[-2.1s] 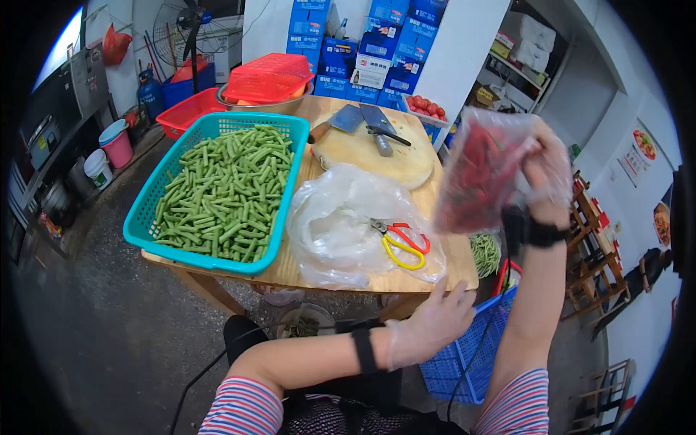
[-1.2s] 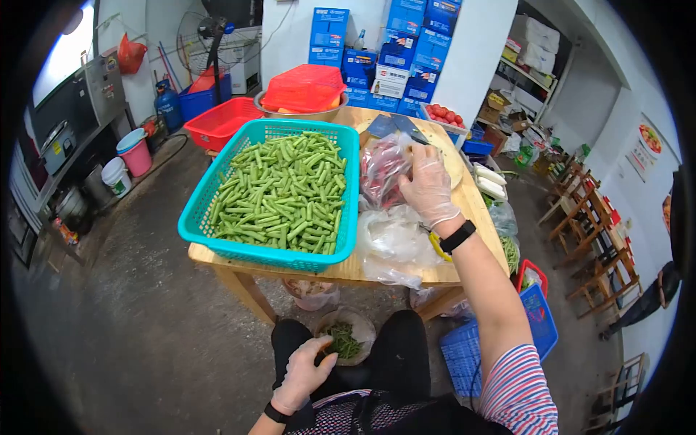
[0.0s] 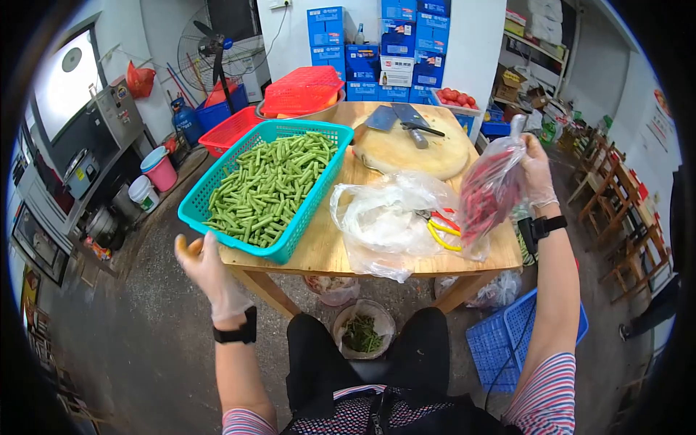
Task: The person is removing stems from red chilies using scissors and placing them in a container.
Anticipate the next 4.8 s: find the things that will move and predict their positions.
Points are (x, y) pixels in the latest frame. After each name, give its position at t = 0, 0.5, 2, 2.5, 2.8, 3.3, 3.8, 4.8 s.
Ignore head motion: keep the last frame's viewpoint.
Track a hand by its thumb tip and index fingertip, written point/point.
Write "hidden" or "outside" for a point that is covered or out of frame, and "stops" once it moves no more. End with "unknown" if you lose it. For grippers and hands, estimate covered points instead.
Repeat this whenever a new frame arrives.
clear plastic bag of red chilies: (490, 190) (486, 200) (393, 204) (413, 227) (415, 220) (411, 205) stops
left hand: (222, 226)/(218, 219) (401, 278)/(401, 251) (365, 249)/(357, 238) (417, 205)/(414, 177) (411, 209)/(402, 189) (407, 209)/(411, 195) (398, 211)/(405, 202) (405, 219)/(408, 216)
right hand: (520, 142)/(520, 136) (513, 162)/(510, 154) (420, 171)/(418, 151) (434, 202)/(435, 191) (438, 208)/(436, 192) (422, 208)/(427, 201) (421, 208)/(422, 211) (417, 221)/(422, 218)

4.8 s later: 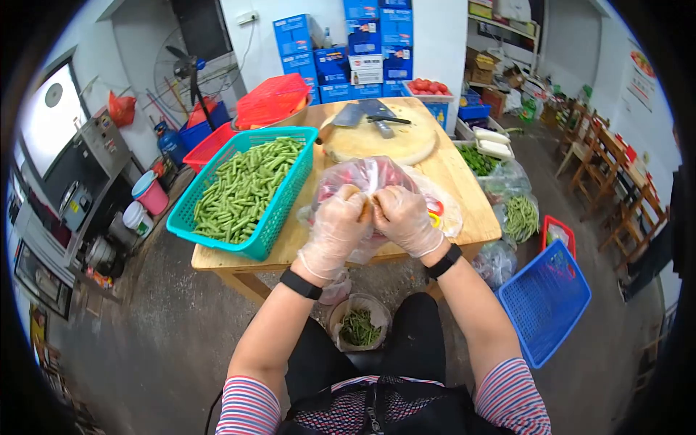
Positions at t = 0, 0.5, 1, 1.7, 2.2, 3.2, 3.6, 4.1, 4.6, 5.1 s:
clear plastic bag of red chilies: (367, 190) (360, 192) (360, 193) (358, 195) (355, 197) (358, 195) (355, 198) (358, 198) (357, 197) (361, 202)
left hand: (364, 202)/(366, 198) (361, 199)/(360, 198) (355, 195)/(354, 192) (358, 193)/(354, 190) (359, 193)/(355, 192) (366, 194)/(362, 182) (371, 198)/(368, 187) (367, 196)/(366, 190) (375, 195)/(371, 182) (363, 186)/(361, 189)
right hand: (377, 202)/(380, 198) (373, 193)/(375, 189) (374, 190)/(379, 186) (375, 187)/(375, 186) (376, 190)/(379, 186) (385, 193)/(385, 189) (388, 189)/(383, 187) (386, 189)/(389, 186) (390, 193)/(386, 187) (426, 179)/(418, 183)

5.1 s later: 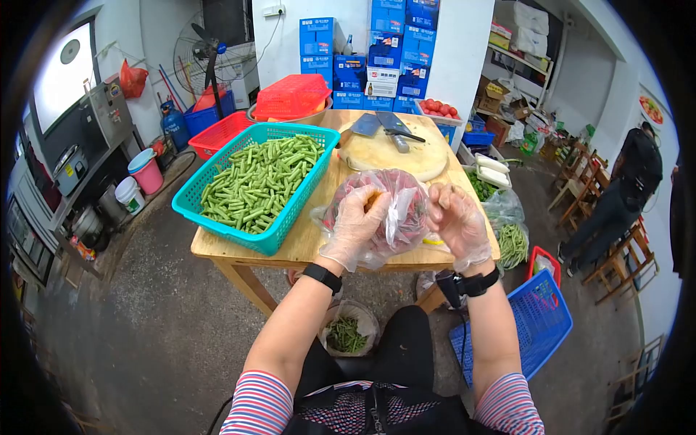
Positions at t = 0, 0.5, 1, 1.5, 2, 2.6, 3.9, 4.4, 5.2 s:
clear plastic bag of red chilies: (386, 209) (386, 209) (388, 207) (393, 206) (391, 209) (399, 215) (498, 165) (525, 312) (520, 323)
red and yellow handled scissors: (433, 239) (433, 239) (433, 239) (433, 239) (433, 239) (433, 239) (433, 239) (433, 239) (448, 226)
crumpled whitish plastic bag: (322, 219) (322, 219) (322, 219) (322, 219) (322, 219) (322, 219) (322, 219) (401, 213) (418, 200)
left hand: (387, 195)/(383, 198) (386, 215)/(382, 202) (355, 192)/(351, 190) (371, 184)/(371, 178) (364, 242)/(361, 233) (363, 224)/(352, 199) (401, 247)/(403, 230) (403, 175)/(407, 174) (435, 238)/(439, 221)
right hand: (456, 196)/(446, 199) (424, 190)/(419, 171) (440, 159)/(438, 158) (443, 151)/(440, 156) (428, 216)/(420, 205) (453, 265)/(447, 257) (554, 148)/(543, 139) (565, 316)/(567, 308) (563, 329)/(556, 319)

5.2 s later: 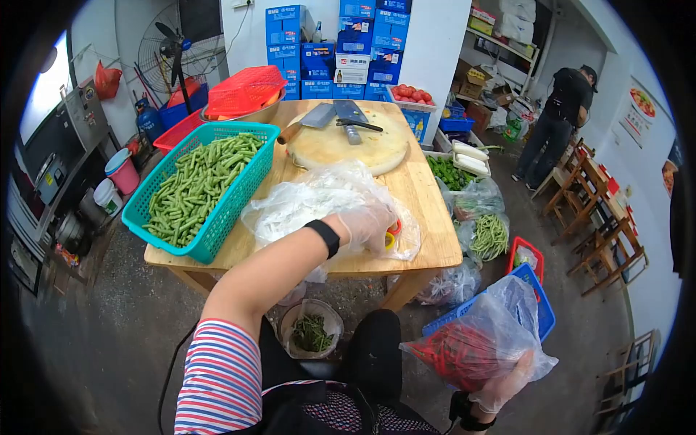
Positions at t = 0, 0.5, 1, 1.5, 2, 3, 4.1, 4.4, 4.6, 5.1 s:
clear plastic bag of red chilies: (481, 339) (482, 351) (480, 337) (482, 337) (481, 344) (348, 239) (347, 233) stops
red and yellow handled scissors: (389, 232) (386, 227) (409, 215) (428, 226) (428, 216) (411, 233) stops
left hand: (381, 242)/(388, 222) (381, 253)/(393, 234) (437, 233)/(440, 221) (462, 251)/(462, 244) (431, 240)/(440, 231) (333, 204)/(342, 175) (335, 195)/(323, 182) (340, 199)/(316, 169) (336, 194)/(317, 170) (335, 201)/(326, 193)
right hand: (531, 351)/(524, 337) (534, 361)/(525, 349) (533, 352)/(527, 337) (532, 348)/(524, 334) (534, 358)/(525, 342) (360, 176)/(364, 182) (390, 232)/(385, 192) (382, 237)/(385, 190) (375, 228)/(372, 186) (350, 161)/(355, 153)

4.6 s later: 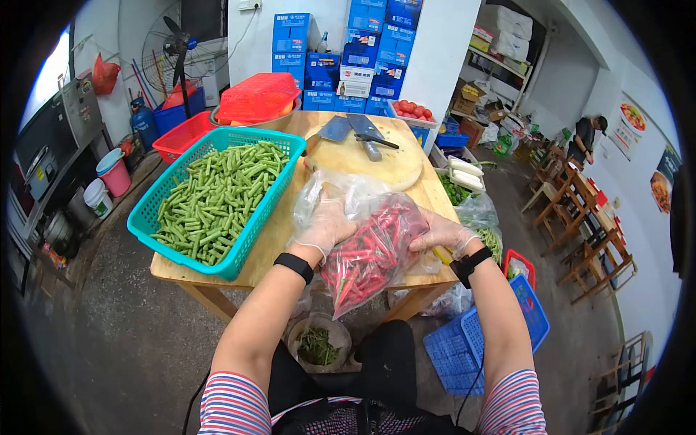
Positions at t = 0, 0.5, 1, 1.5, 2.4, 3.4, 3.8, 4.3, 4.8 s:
clear plastic bag of red chilies: (372, 245) (371, 246) (373, 245) (367, 253) (366, 255) (371, 240) (372, 235) (375, 222) (375, 210)
left hand: (367, 211)/(343, 185) (368, 218)/(353, 208) (366, 218)/(345, 180) (364, 217)/(330, 155) (356, 204)/(360, 188) (349, 198)/(354, 187) (360, 203)/(356, 191) (340, 250)/(340, 190) (348, 186)/(340, 181)
right hand: (410, 245)/(401, 204) (374, 177)/(377, 170) (418, 211)/(429, 194) (344, 170)/(355, 165) (340, 191)/(340, 181) (418, 213)/(411, 194) (399, 238)/(405, 205) (415, 227)/(417, 198) (418, 174)/(417, 178)

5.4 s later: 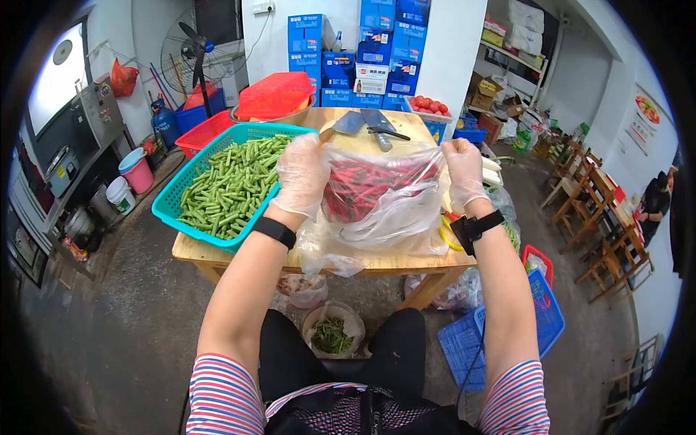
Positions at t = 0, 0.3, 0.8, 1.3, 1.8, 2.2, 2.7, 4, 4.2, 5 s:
clear plastic bag of red chilies: (381, 183) (375, 169) (374, 149) (384, 125) (389, 107) (388, 108) (393, 143) (408, 116) (408, 87) (279, 190)
crumpled whitish plastic bag: (378, 228) (378, 228) (378, 228) (378, 228) (378, 228) (378, 228) (378, 228) (396, 199) (395, 201) (399, 183)
left hand: (320, 148)/(317, 150) (313, 117)/(307, 120) (321, 78)/(313, 81) (324, 54)/(318, 56) (324, 23)/(315, 25) (331, 30)/(314, 24) (326, 177)/(329, 175) (422, 200)/(378, 162) (415, 201)/(370, 162) (310, 253)/(313, 233)
right hand: (437, 145)/(441, 150) (444, 128)/(450, 133) (447, 106)/(449, 112) (466, 75)/(470, 81) (481, 53)/(477, 63) (416, 114)/(414, 120) (416, 166)/(414, 158) (431, 107)/(439, 107) (442, 56)/(439, 64) (324, 247)/(304, 240)

